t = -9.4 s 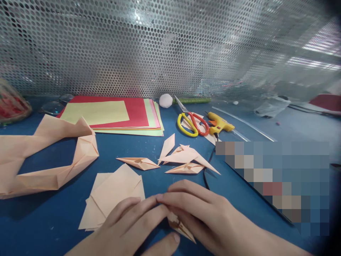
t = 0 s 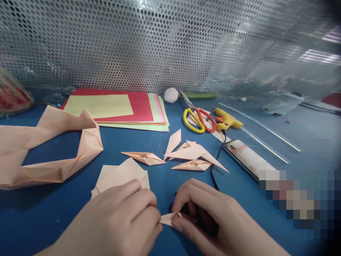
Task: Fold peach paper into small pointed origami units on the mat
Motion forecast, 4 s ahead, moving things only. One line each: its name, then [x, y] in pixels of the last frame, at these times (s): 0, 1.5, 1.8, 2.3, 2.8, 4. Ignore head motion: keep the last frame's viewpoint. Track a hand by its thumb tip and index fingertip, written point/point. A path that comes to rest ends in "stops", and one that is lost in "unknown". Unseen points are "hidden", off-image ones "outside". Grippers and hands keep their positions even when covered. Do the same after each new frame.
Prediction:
small peach folded paper piece: [169, 219] [175, 219] [175, 217] [173, 218] [172, 228] [172, 228]
left hand: [162, 218]/[156, 216] [150, 203]/[155, 230] [155, 205]/[153, 226] [153, 207]/[149, 222] [149, 220]/[157, 229] [151, 213]/[159, 229]
right hand: [185, 216]/[177, 224] [181, 210]/[177, 224] [180, 206]/[175, 220] [183, 211]/[173, 221] [185, 223]/[174, 237] [179, 215]/[173, 232]

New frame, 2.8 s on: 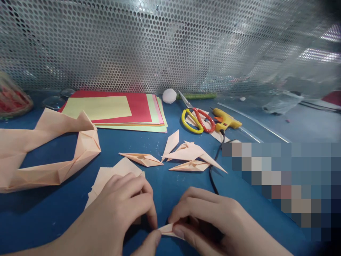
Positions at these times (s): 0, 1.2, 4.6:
left hand: [146, 222]/[153, 231] [147, 215]/[155, 231] [167, 237]/[167, 237]
right hand: [182, 225]/[171, 239] [176, 217]/[170, 235] [181, 222]/[180, 238]

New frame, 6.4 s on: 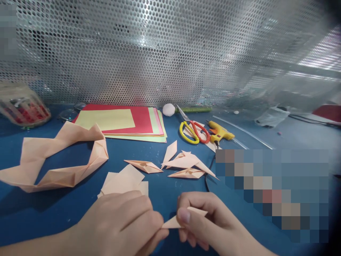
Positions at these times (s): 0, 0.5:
small peach folded paper piece: [182, 218] [185, 229]
left hand: [155, 221]/[158, 228] [151, 236]/[158, 236]
right hand: [164, 214]/[184, 236] [171, 231]/[166, 232]

